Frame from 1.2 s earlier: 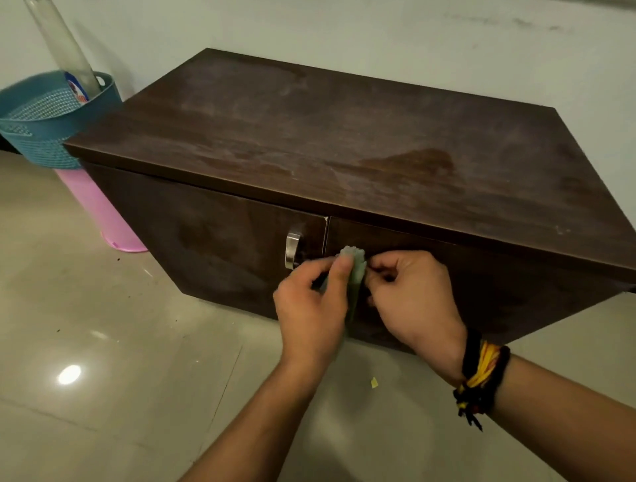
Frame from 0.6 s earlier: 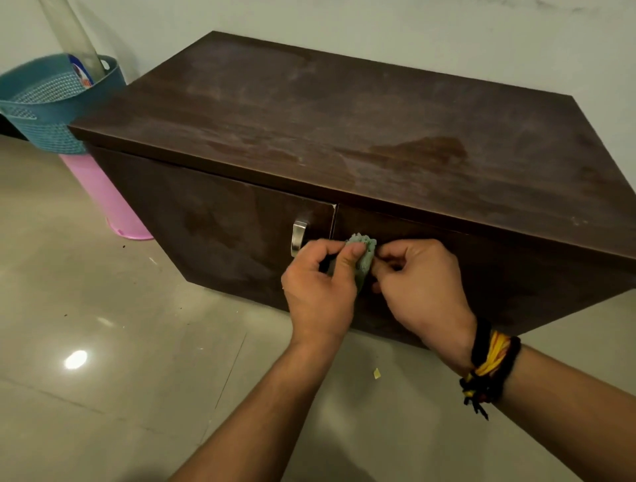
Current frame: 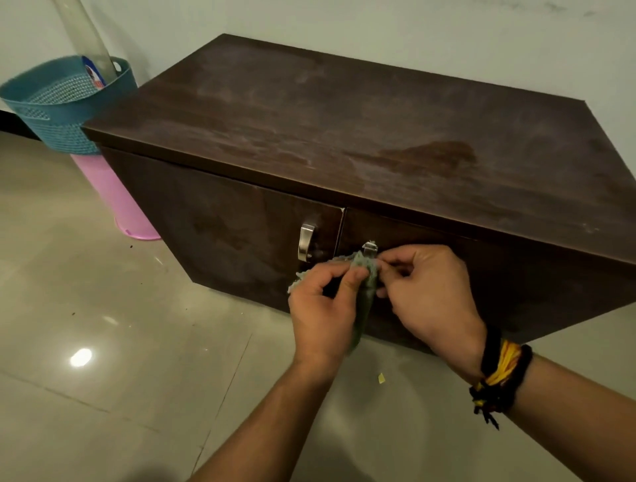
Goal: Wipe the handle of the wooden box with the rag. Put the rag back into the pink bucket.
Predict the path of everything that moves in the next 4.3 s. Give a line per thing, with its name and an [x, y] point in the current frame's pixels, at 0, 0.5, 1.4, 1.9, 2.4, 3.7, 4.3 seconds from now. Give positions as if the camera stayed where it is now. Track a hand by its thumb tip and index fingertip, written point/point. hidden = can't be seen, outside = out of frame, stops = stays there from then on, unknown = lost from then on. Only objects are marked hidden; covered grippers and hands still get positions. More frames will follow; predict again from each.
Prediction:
green cloth rag: [362, 283] [356, 285] [330, 163] outside [190, 33] [45, 0] [57, 72]
left hand: [361, 269]/[360, 263] [359, 282]/[358, 270] outside/[336, 40] unknown
right hand: [372, 257]/[367, 263] [368, 259]/[368, 263] [318, 76]/[310, 25] outside outside/[223, 43] outside [68, 7]/[80, 2]

